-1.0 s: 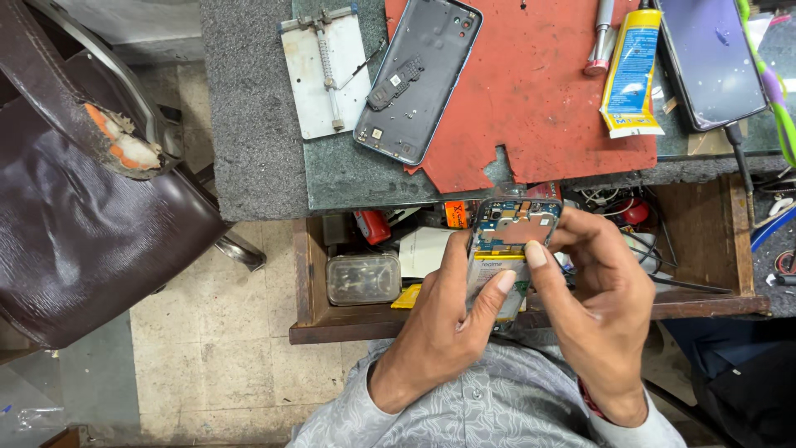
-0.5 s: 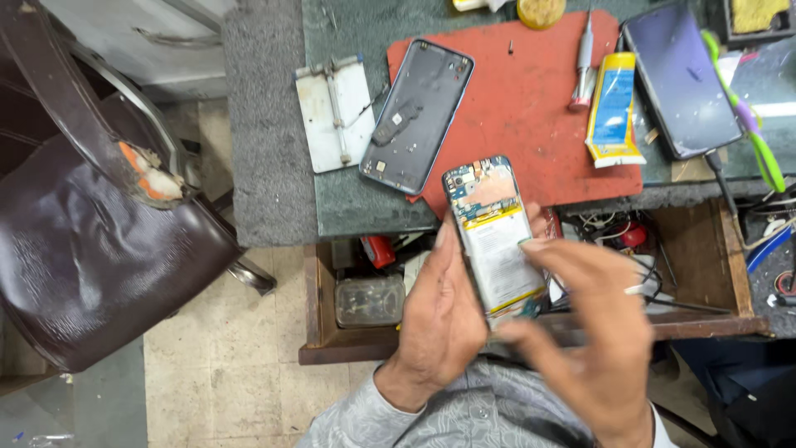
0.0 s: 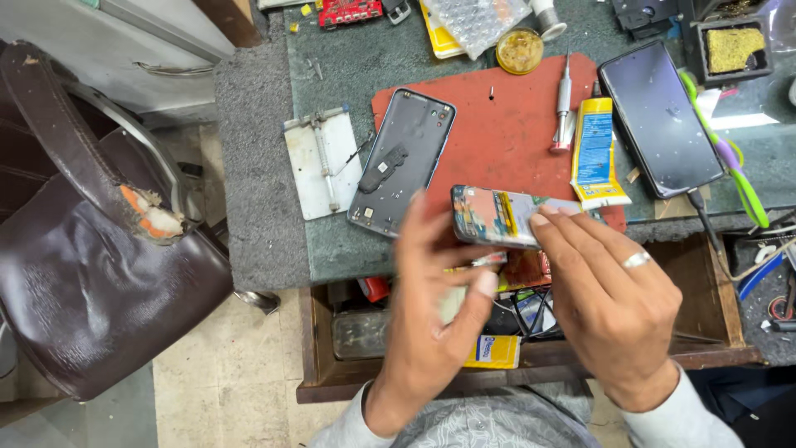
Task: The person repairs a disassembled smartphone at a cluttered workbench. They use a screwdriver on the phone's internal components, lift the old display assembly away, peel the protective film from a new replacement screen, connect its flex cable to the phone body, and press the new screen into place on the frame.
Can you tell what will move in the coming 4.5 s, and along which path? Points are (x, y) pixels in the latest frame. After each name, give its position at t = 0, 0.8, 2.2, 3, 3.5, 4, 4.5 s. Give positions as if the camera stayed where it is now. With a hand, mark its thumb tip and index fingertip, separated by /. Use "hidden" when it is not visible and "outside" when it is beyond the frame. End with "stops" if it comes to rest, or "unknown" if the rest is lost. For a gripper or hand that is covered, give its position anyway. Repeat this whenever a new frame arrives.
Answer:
opened smartphone body with exposed battery: (525, 220) (523, 222) (547, 198) stops
left hand: (492, 282)/(437, 200) (492, 251)/(484, 225) (511, 195)/(496, 179) (512, 193)/(498, 179) (513, 194)/(499, 179) (508, 193)/(498, 180) (502, 190)/(495, 180)
right hand: (560, 248)/(540, 213) (552, 249)/(538, 224) (550, 195)/(546, 191) (558, 188)/(554, 186) (567, 185)/(558, 179) (559, 187)/(550, 181) (557, 185)/(545, 176)

